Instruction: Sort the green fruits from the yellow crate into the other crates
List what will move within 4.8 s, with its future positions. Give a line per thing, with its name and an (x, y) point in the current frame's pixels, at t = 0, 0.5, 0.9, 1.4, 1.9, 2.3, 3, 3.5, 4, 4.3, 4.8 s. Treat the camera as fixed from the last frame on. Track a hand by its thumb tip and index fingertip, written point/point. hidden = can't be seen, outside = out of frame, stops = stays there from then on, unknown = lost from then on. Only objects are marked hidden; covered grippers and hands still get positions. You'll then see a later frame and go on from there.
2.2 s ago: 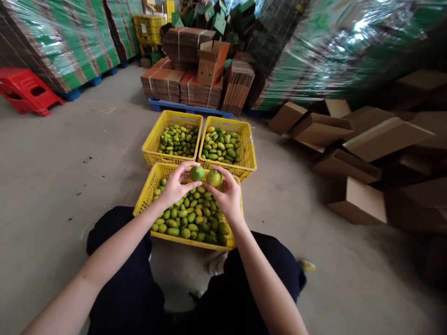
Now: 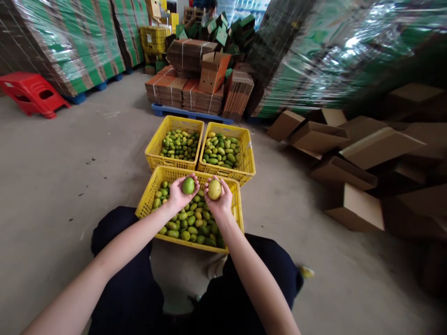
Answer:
yellow mango: (214, 190) (235, 187) (216, 197) (207, 193) hidden hidden hidden hidden hidden hidden hidden
green mango: hidden hidden hidden hidden hidden hidden (195, 205) (191, 177) (179, 167) (177, 166) (192, 167)
left hand: (188, 178)/(194, 174) (189, 175)/(189, 175) (180, 192)/(176, 192) (181, 208)/(179, 202) (178, 209)/(176, 204) (177, 210)/(176, 205) (181, 201)/(177, 196) (194, 179)/(193, 177) (183, 168)/(181, 167) (180, 164)/(180, 164) (193, 173)/(195, 163)
right hand: (220, 179)/(216, 177) (236, 177)/(235, 176) (216, 190)/(211, 186) (208, 180)/(204, 184) (214, 208)/(215, 208) (207, 214)/(210, 212) (196, 206)/(197, 207) (192, 191)/(191, 189) (180, 243)/(184, 238) (179, 234)/(185, 237) (212, 174)/(214, 169)

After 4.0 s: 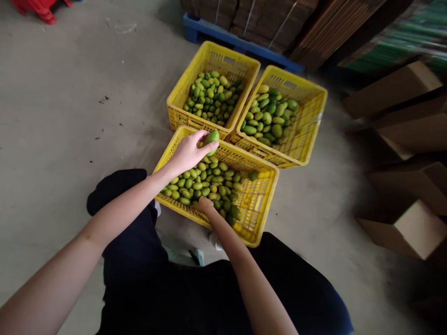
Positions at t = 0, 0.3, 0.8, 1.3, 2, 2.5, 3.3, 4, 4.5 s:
green mango: (212, 140) (209, 137) (235, 150) (244, 159) (242, 173) (238, 170) (244, 158) (237, 154) (227, 172)
large yellow-green mango: hidden hidden (277, 166) (272, 171) (266, 186) (260, 182) (276, 174) (266, 175) (252, 187)
left hand: (218, 144)/(214, 140) (215, 136)/(213, 134) (235, 161)/(241, 143) (249, 172)/(254, 153) (253, 160)/(250, 163) (246, 155)/(241, 165) (248, 174)/(242, 149) (230, 150)/(242, 146) (240, 149)/(244, 165)
right hand: (190, 208)/(195, 204) (191, 203)/(197, 207) (270, 175)/(271, 162) (262, 180)/(284, 160) (282, 170)/(259, 180) (269, 165)/(254, 179) (259, 181)/(279, 165) (277, 180)/(269, 170) (266, 168)/(253, 172)

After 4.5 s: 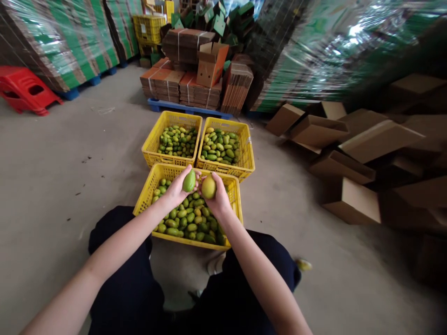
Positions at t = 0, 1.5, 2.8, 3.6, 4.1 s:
green mango: (189, 181) (186, 181) (186, 180) (191, 177) (194, 170)
large yellow-green mango: (209, 187) (209, 192) (210, 189) (207, 183) (218, 176)
left hand: (192, 164)/(198, 173) (189, 172)/(190, 175) (189, 172)/(193, 175) (190, 165)/(196, 181) (199, 179)/(192, 165)
right hand: (211, 172)/(206, 177) (207, 178)/(206, 181) (212, 181)/(209, 178) (210, 173)/(201, 181) (215, 180)/(215, 168)

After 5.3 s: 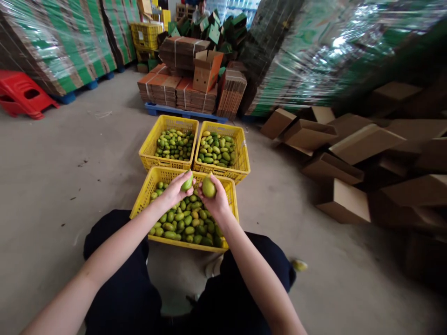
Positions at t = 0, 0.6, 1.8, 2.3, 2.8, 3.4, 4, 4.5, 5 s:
large yellow-green mango: (209, 188) (209, 187) (215, 200) (224, 163) hidden hidden hidden hidden hidden
olive-green mango: hidden hidden hidden hidden hidden hidden (208, 203) (211, 197) (219, 184)
right hand: (210, 174)/(208, 179) (211, 174)/(207, 178) (216, 190)/(210, 192) (235, 158)/(231, 158) (197, 214)/(199, 212) (196, 211)/(196, 208) (204, 194)/(205, 196) (206, 187)/(207, 188) (224, 184)/(219, 175)

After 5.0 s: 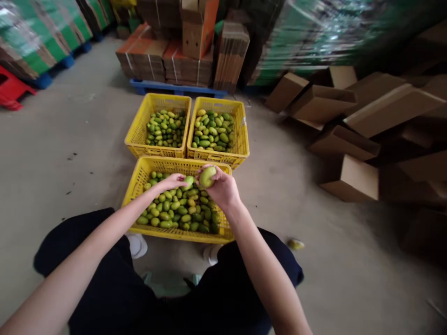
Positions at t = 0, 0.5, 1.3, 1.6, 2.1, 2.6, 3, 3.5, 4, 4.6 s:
olive-green mango: (207, 177) (195, 170) (200, 167) (200, 170) (191, 174) (192, 175) (193, 173) (196, 167) (199, 163) (199, 165)
long light green mango: (188, 182) (180, 169) (174, 160) (173, 161) (179, 170) (178, 168) (179, 168) (179, 161) stops
left hand: (190, 183)/(188, 177) (181, 180)/(179, 162) (176, 171)/(171, 153) (181, 174)/(180, 155) (180, 173)/(189, 159) (181, 168)/(182, 161) (180, 167)/(184, 159) (177, 167)/(178, 152) (173, 158)/(183, 151) (171, 159)/(177, 152)
right hand: (213, 177)/(208, 167) (189, 177)/(194, 164) (192, 174)/(201, 157) (194, 176)/(201, 159) (195, 177)/(188, 165) (193, 171)/(197, 165) (195, 171)/(197, 164) (193, 174)/(200, 161) (204, 161)/(199, 159) (202, 165)/(202, 163)

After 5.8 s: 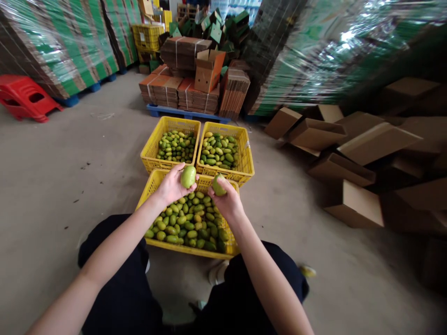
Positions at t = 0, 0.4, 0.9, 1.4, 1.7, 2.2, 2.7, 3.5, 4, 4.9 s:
olive-green mango: (219, 185) (219, 185) (220, 186) (216, 187) (214, 182) (216, 180) (217, 180) (198, 196) (200, 188) (197, 178)
long light green mango: (189, 177) (180, 179) (181, 179) (189, 176) (193, 177) (193, 176) (191, 178) (204, 185) (211, 187) (216, 182)
left hand: (188, 163)/(194, 171) (185, 166)/(189, 173) (185, 167)/(186, 170) (184, 170)/(195, 172) (189, 172)/(200, 173) (190, 169)/(203, 176) (188, 169)/(201, 175) (201, 178)/(208, 179) (201, 192)/(202, 181) (201, 188)/(199, 173)
right hand: (218, 176)/(219, 181) (222, 174)/(217, 180) (219, 178)/(219, 181) (221, 181)/(212, 175) (218, 179)/(212, 175) (222, 174)/(211, 176) (222, 173)/(212, 177) (206, 181)/(199, 181) (210, 183)/(203, 177) (208, 189)/(217, 175)

